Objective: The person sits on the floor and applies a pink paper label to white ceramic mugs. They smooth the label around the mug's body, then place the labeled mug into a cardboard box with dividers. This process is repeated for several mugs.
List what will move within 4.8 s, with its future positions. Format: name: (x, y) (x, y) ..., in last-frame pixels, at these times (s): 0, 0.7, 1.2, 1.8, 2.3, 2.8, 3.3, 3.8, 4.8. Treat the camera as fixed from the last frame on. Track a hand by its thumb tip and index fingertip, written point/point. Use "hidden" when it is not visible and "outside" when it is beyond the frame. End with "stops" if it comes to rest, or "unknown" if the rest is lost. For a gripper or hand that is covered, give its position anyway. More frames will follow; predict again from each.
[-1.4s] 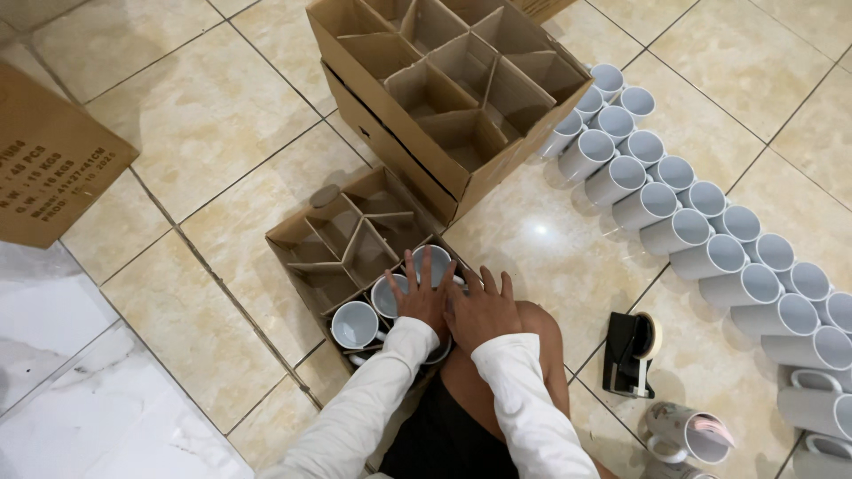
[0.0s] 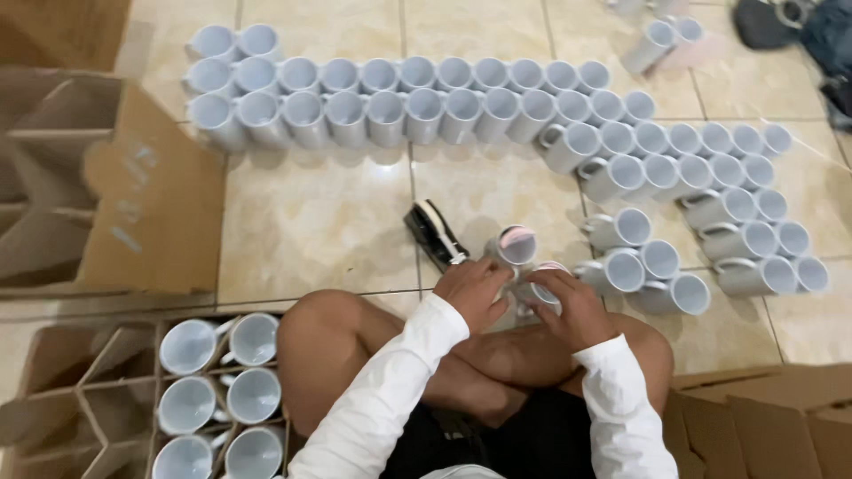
white ceramic mug: (616, 271) (618, 253) (642, 247) (465, 271) (415, 261) (440, 261) (441, 248) (450, 249) (465, 246)
pink paper label: hidden hidden hidden hidden (497, 237) (496, 238) (451, 252) (453, 258) (465, 256)
left hand: (508, 301)/(508, 280) (575, 272)/(577, 273) (606, 261)/(596, 261) (461, 268)/(459, 273) (418, 259)/(409, 257) (440, 270)/(432, 263) (425, 245)/(438, 244) (431, 257)/(439, 249) (450, 268)/(425, 253)
right hand: (532, 304)/(524, 278) (612, 277)/(615, 265) (620, 273)/(655, 239) (490, 264)/(472, 260) (512, 244)/(509, 228) (514, 235)/(518, 231) (451, 269)/(449, 261) (459, 273)/(464, 247) (470, 280)/(472, 245)

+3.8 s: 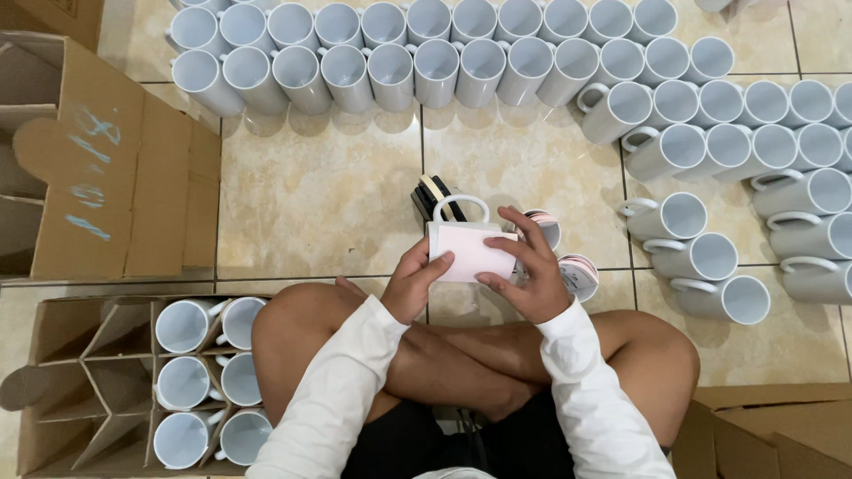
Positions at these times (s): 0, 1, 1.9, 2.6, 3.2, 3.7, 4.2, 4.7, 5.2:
white ceramic mug: (466, 250) (483, 249) (486, 263) (486, 265) (487, 272) (451, 245) (398, 230) (400, 231) (415, 240)
pink paper label: (475, 253) (488, 253) (488, 268) (489, 272) (489, 279) (451, 249) (406, 228) (410, 228) (427, 240)
left hand: (450, 249)/(461, 240) (467, 267)/(442, 245) (473, 300)/(463, 240) (473, 308)/(466, 242) (474, 312)/(467, 251) (448, 282)/(421, 224) (419, 263)/(370, 209) (420, 264)/(373, 211) (430, 276)/(389, 225)
right hand: (479, 272)/(488, 243) (491, 281)/(500, 241) (491, 301)/(502, 254) (490, 306)/(502, 258) (498, 313)/(508, 256) (509, 250)/(516, 206) (464, 243)/(464, 239) (472, 253)/(480, 239) (483, 250)/(490, 237)

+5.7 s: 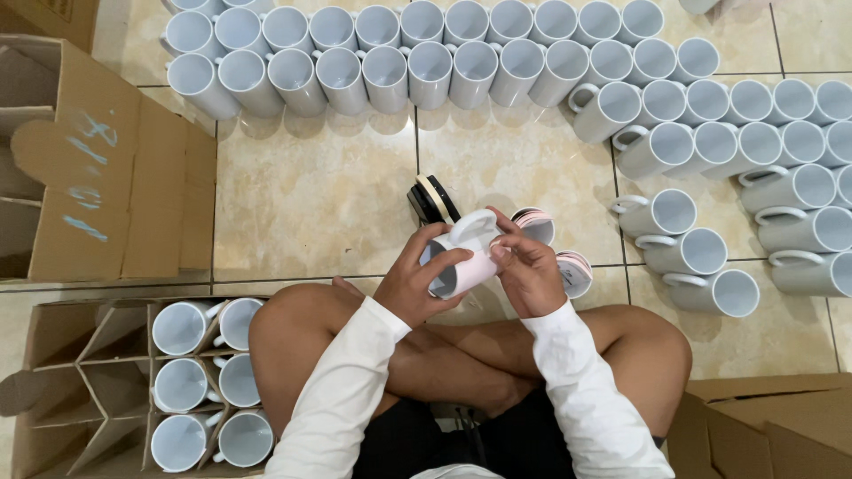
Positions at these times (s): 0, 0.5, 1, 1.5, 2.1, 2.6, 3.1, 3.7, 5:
white ceramic mug: (462, 258) (464, 264) (442, 238) (409, 223) (408, 226) (413, 227) (449, 240) (451, 243) (443, 254)
pink paper label: (474, 267) (475, 275) (445, 241) (409, 221) (409, 225) (416, 227) (457, 244) (459, 247) (443, 231)
left hand: (468, 289)/(471, 254) (466, 294)/(476, 266) (447, 273)/(411, 217) (416, 250)/(375, 206) (415, 253)/(376, 207) (422, 260)/(381, 212) (458, 273)/(428, 229) (461, 277)/(434, 230) (443, 253)/(414, 256)
right hand: (496, 246)/(491, 250) (486, 249)/(495, 238) (506, 248)/(515, 205) (462, 242)/(464, 238) (471, 255)/(484, 239) (474, 260)/(480, 255) (473, 266)/(506, 272) (471, 264)/(504, 254) (469, 275)/(470, 268)

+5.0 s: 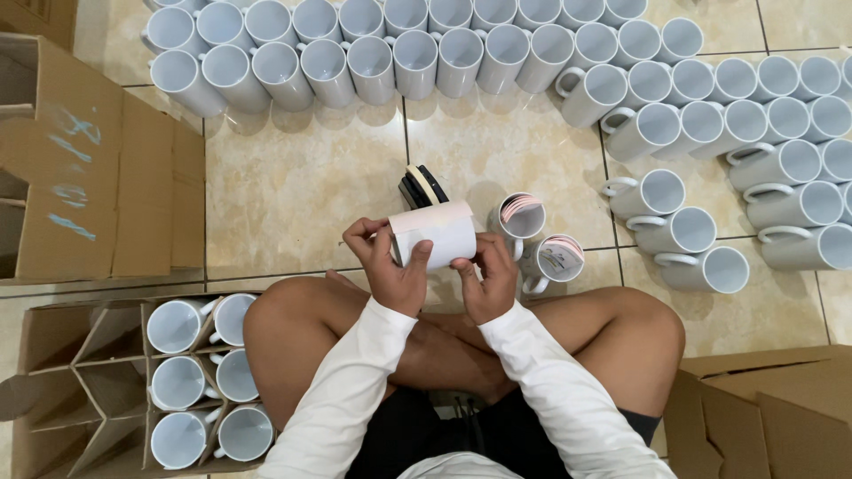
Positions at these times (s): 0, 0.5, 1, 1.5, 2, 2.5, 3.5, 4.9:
white ceramic mug: (433, 238) (434, 241) (418, 235) (432, 243) (436, 255) (437, 249) (445, 249) (446, 254)
pink paper label: (566, 247) (565, 246) (565, 245) (463, 226) (432, 255) (434, 247) (445, 249) (446, 255)
left hand: (432, 238)/(404, 242) (434, 236)/(427, 234) (410, 228)/(405, 222) (426, 229)/(425, 227) (446, 263)/(441, 239) (436, 251)/(432, 231) (442, 275)/(406, 207) (439, 275)/(431, 224)
right hand: (458, 257)/(460, 251) (529, 241)/(539, 234) (577, 244)/(575, 237) (482, 237)/(478, 234) (461, 253)/(443, 242) (446, 267)/(460, 243) (473, 267)/(478, 237) (473, 273)/(477, 240)

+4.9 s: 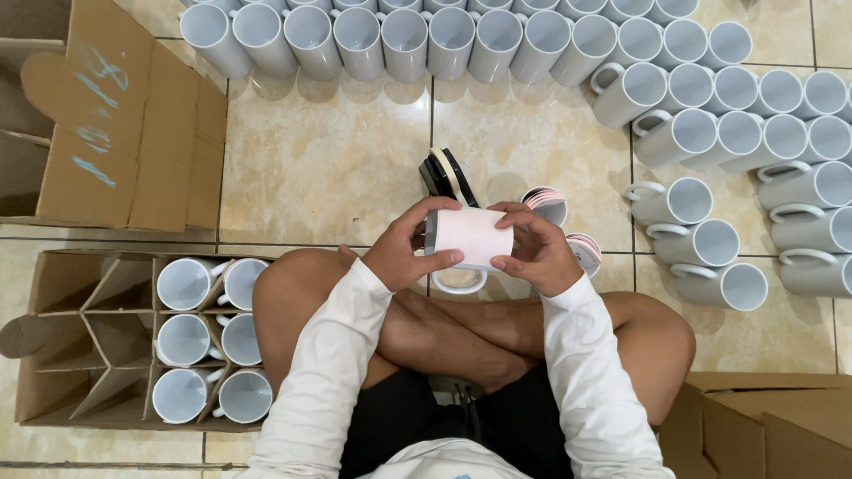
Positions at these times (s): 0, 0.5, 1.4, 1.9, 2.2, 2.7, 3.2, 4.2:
white ceramic mug: (469, 238) (468, 238) (405, 191) (410, 192) (416, 193) (464, 227) (473, 238) (407, 197)
pink paper label: (474, 237) (473, 237) (407, 186) (414, 188) (420, 189) (482, 228) (488, 237) (413, 193)
left hand: (460, 258)/(457, 206) (461, 270)/(456, 209) (414, 212)/(377, 169) (421, 216)/(384, 170) (427, 221)/(394, 171) (467, 258)/(473, 214) (470, 266)/(487, 236) (424, 228)/(387, 180)
right hand: (493, 261)/(501, 227) (492, 260)/(501, 228) (468, 217)/(472, 214) (480, 227)/(487, 219) (482, 239)/(495, 234) (538, 216)/(535, 211) (497, 227)/(501, 207) (473, 217)/(474, 215)

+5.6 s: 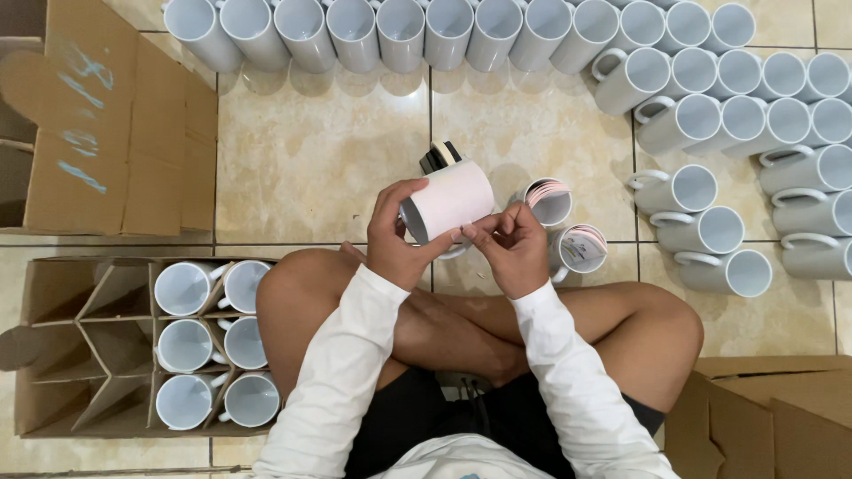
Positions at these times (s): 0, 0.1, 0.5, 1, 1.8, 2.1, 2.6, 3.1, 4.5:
white ceramic mug: (446, 204) (450, 205) (449, 209) (452, 212) (449, 221) (377, 289) (197, 402) (107, 394) (37, 443)
pink paper label: (451, 201) (457, 202) (456, 206) (458, 209) (458, 218) (410, 276) hidden hidden (57, 467)
left hand: (462, 234)/(425, 186) (465, 237)/(429, 187) (463, 241)/(430, 193) (463, 241)/(430, 189) (457, 245)/(429, 188) (414, 318)/(388, 241) (227, 422)/(137, 374) (107, 459)/(9, 448) (66, 446)/(48, 442)
right hand: (464, 229)/(501, 233) (466, 227)/(506, 229) (469, 229)/(503, 223) (471, 226)/(507, 192) (528, 230)/(540, 208) (392, 299)/(403, 250) (197, 365)/(212, 342) (109, 366)/(108, 352) (43, 446)/(48, 413)

